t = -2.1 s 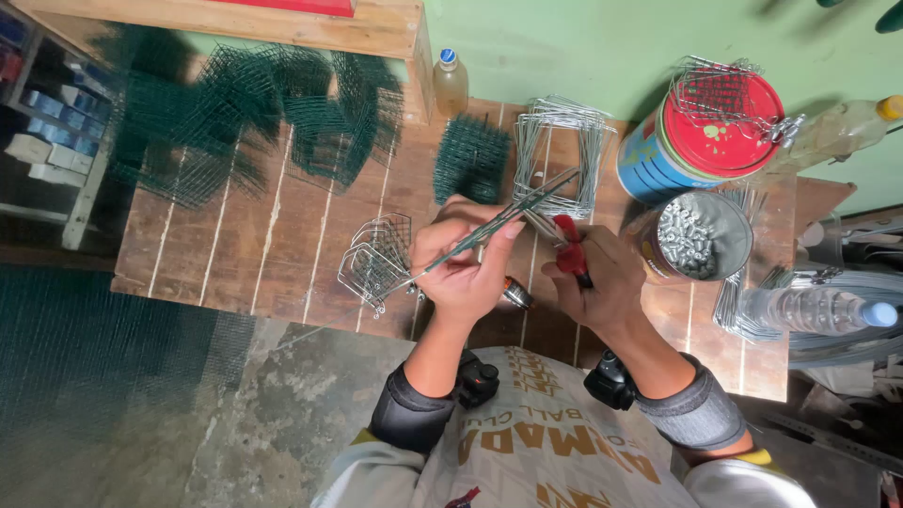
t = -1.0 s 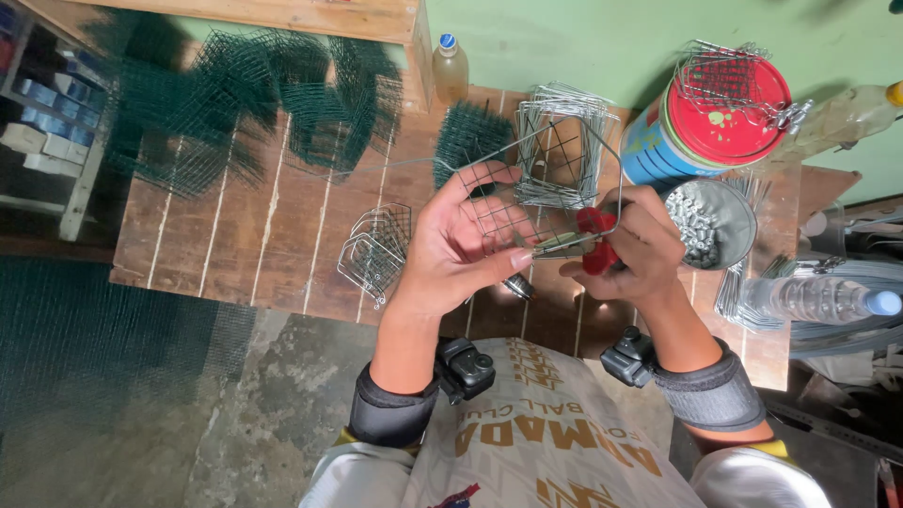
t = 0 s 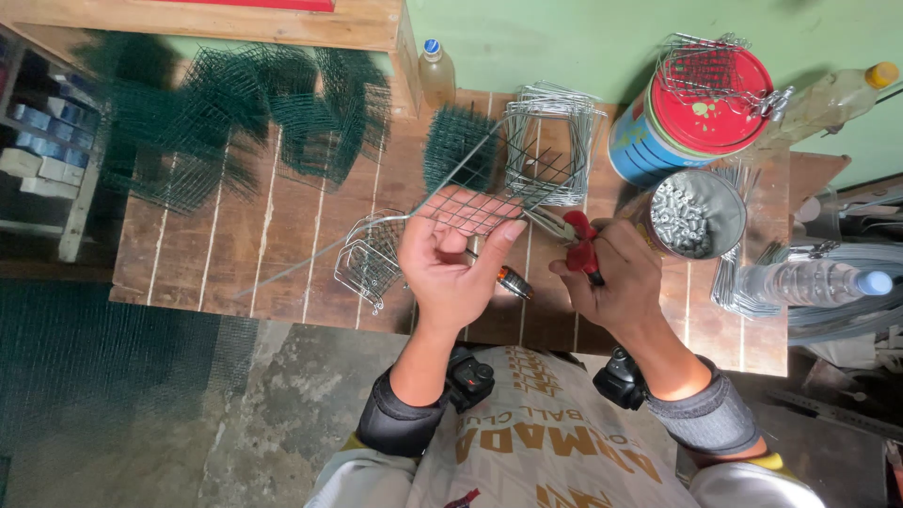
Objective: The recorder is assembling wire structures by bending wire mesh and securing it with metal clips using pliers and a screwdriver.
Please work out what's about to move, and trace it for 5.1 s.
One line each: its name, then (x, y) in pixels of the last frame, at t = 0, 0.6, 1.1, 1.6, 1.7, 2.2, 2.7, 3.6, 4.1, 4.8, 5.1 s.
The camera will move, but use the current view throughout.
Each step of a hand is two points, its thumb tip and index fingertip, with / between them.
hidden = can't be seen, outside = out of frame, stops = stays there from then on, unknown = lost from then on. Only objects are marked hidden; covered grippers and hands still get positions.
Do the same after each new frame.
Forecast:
red-handled pliers: (574, 240) (591, 250) (599, 274) (597, 263) (596, 261) (590, 261) (592, 259) (580, 249) (565, 253) (560, 252) (562, 268)
bent wire frame with green mesh: (508, 183) (529, 195) (554, 240) (535, 215) (531, 210) (514, 199) (523, 197) (504, 181) (475, 167) (460, 163) (496, 154)
left hand: (513, 227)/(479, 212) (526, 254)/(502, 180) (532, 302)/(536, 212) (529, 273)/(510, 203) (529, 269)/(506, 205) (519, 247)/(486, 201) (529, 240)/(493, 197) (479, 197)/(489, 180) (465, 191)/(457, 163) (477, 222)/(431, 163) (500, 224)/(450, 150)
right hand: (552, 262)/(586, 251) (566, 276)/(601, 250) (561, 309)/(599, 247) (564, 286)/(605, 267) (562, 287)/(606, 270) (566, 297)/(600, 281) (567, 290)/(605, 283) (564, 272)/(580, 264) (555, 265)/(578, 265) (562, 261)/(560, 252) (542, 222)/(527, 192)

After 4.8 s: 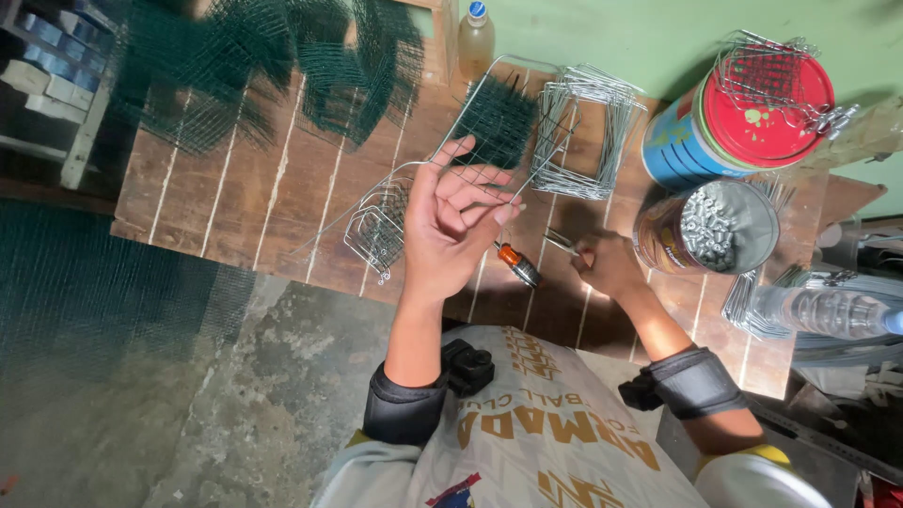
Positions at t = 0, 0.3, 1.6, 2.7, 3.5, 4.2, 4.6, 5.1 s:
red-handled pliers: (574, 250) (590, 270) stops
bent wire frame with green mesh: (499, 144) (539, 140) (567, 155) (577, 152) (571, 159) (571, 162) (565, 170) (567, 173)
left hand: (508, 209)/(468, 140) (534, 215)/(494, 129) (553, 224)/(527, 145) (561, 228)/(543, 149) (557, 217)/(545, 157) (550, 224)/(551, 159) (554, 222)/(549, 156) (556, 229)/(555, 165)
right hand: (575, 260)/(574, 250) (573, 218)/(563, 185) (584, 208)/(578, 208) (578, 212)/(580, 218) (582, 224)/(580, 211) (572, 213)/(574, 203) stops

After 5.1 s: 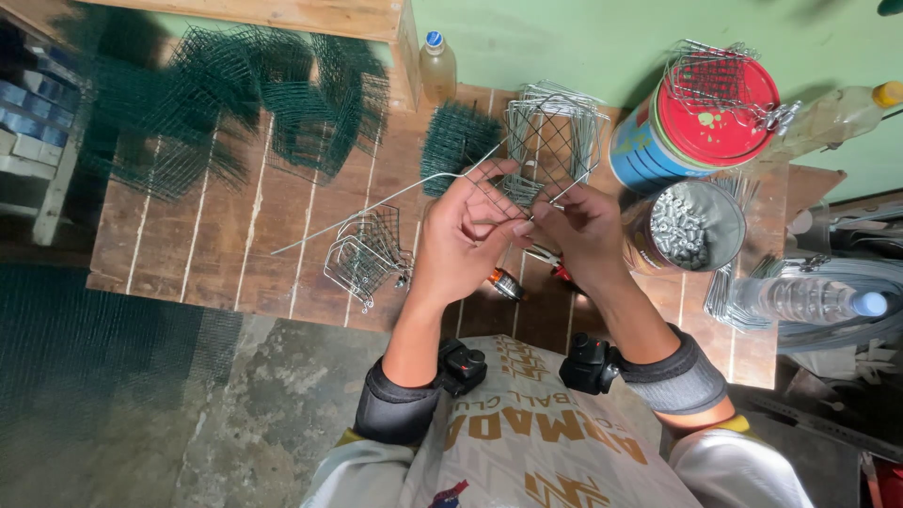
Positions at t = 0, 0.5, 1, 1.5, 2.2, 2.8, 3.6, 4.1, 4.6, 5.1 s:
bent wire frame with green mesh: (526, 169) (517, 164) (517, 170) (517, 169) (502, 166) (499, 168) (519, 172) (514, 173) (520, 187) (519, 195)
left hand: (519, 223)/(512, 162) (514, 217)/(500, 168) (514, 209)/(494, 162) (522, 207)/(496, 166) (512, 202)/(485, 190) (503, 204)/(477, 159) (522, 221)/(501, 166) (518, 221)/(497, 164) (520, 226)/(509, 170) (505, 204)/(510, 183)
right hand: (539, 209)/(535, 205) (550, 208)/(543, 194) (547, 220)/(540, 199) (539, 195)/(545, 194) (537, 196)/(540, 196) (553, 211)/(543, 193) (561, 199)/(560, 202) (564, 207)/(559, 203) (550, 215)/(576, 221) (566, 213)/(561, 208)

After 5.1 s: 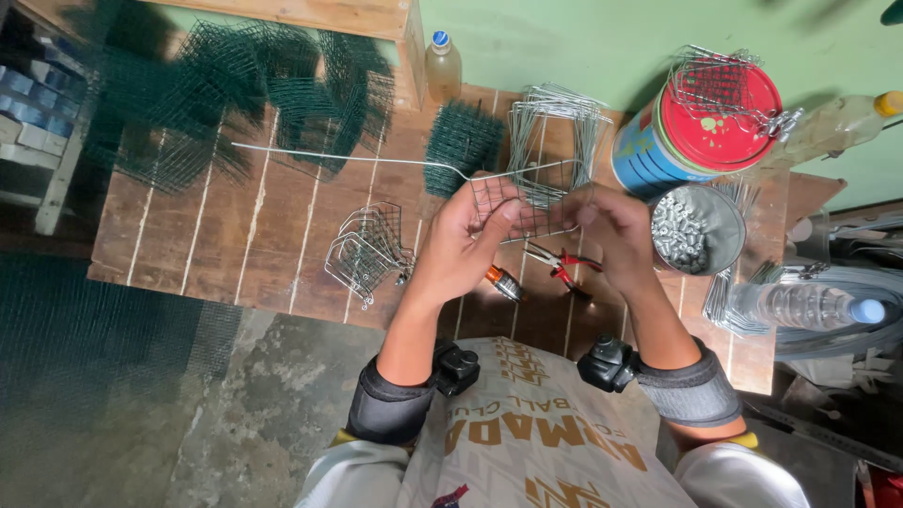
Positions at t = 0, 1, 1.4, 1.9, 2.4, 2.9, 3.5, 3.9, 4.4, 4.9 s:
bent wire frame with green mesh: (525, 202) (522, 223) (516, 233) (552, 242) (593, 239) (610, 220) stops
left hand: (511, 210)/(516, 191) (521, 192)/(522, 201) (523, 205)/(518, 209) (561, 202)/(556, 207) (607, 198)/(592, 206) (616, 179)/(607, 195) (625, 178)/(609, 189) (622, 172)/(606, 190) (622, 175)/(612, 191) (615, 159)/(609, 161)
right hand: (571, 220)/(566, 215) (553, 222)/(554, 216) (552, 235)/(549, 236) (591, 233)/(585, 239) (625, 228)/(631, 228) (629, 203)/(636, 194) (624, 210)/(618, 214) (636, 201)/(630, 209) (627, 207)/(637, 210) (625, 200)/(632, 193)

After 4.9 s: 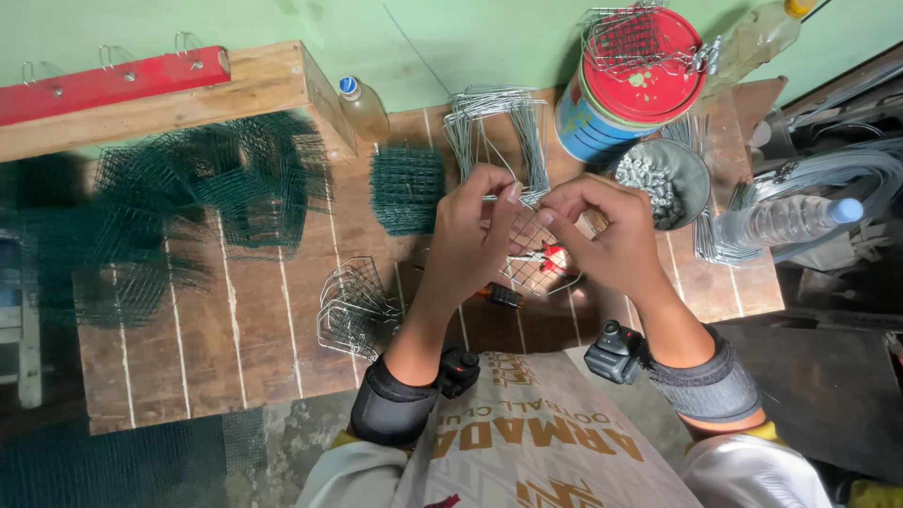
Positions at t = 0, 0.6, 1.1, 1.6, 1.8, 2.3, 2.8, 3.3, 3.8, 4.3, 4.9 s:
bent wire frame with green mesh: (536, 246) (532, 245) (529, 250) (530, 253) (529, 253) (531, 253) (526, 257) (529, 261) (529, 264) (527, 263) (522, 262)
left hand: (515, 188)/(513, 188) (517, 196)/(514, 195) (522, 201)/(513, 197) (524, 204)/(515, 201) (526, 208)/(518, 200) (524, 207)/(516, 205) (515, 202)/(507, 203) (525, 209)/(521, 210) (524, 211)/(519, 212) (520, 216)/(516, 217) (514, 212)/(511, 215)
right hand: (544, 216)/(549, 207) (546, 206)/(544, 203) (534, 217)/(540, 211) (534, 226)/(536, 223) (536, 228)/(537, 223) (533, 216)/(537, 208) (534, 225)/(536, 215) (529, 238)/(529, 234) (531, 234)/(533, 231) (528, 239)/(522, 231) (521, 232)/(525, 232)

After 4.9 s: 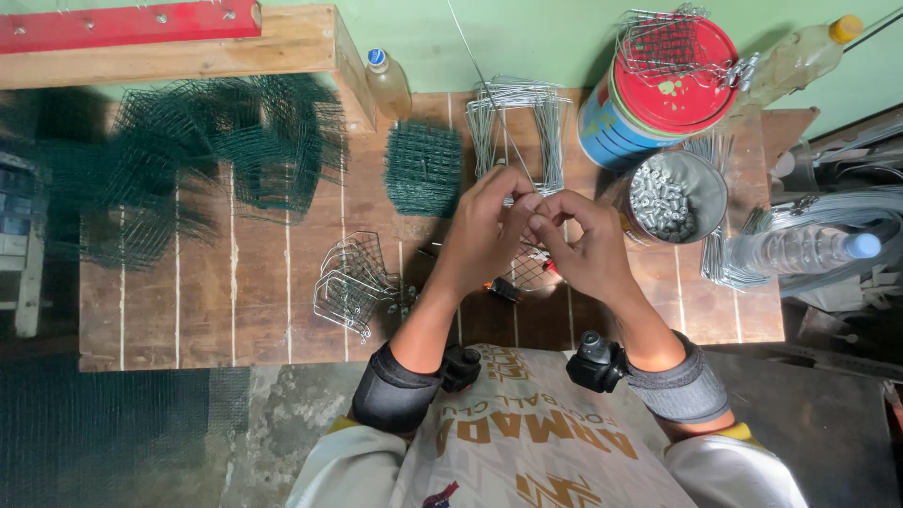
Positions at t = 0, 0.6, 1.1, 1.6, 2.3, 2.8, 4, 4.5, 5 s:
bent wire frame with green mesh: (533, 250) (531, 200) (539, 215) (515, 230) (476, 246) (459, 244) (433, 237) stops
left hand: (533, 197)/(529, 200) (533, 184)/(536, 153) (535, 203)/(541, 168) (497, 210)/(512, 181) (451, 220)/(475, 197) (436, 220)/(462, 202) (449, 268)/(451, 209) (449, 267)/(453, 204) (449, 267)/(457, 204)
right hand: (535, 221)/(539, 220) (574, 179)/(574, 182) (570, 179)/(588, 188) (555, 188)/(566, 197) (536, 192)/(534, 185) (532, 179)/(529, 192) (499, 175)/(510, 189) (505, 179)/(511, 192) (495, 208)/(510, 202)

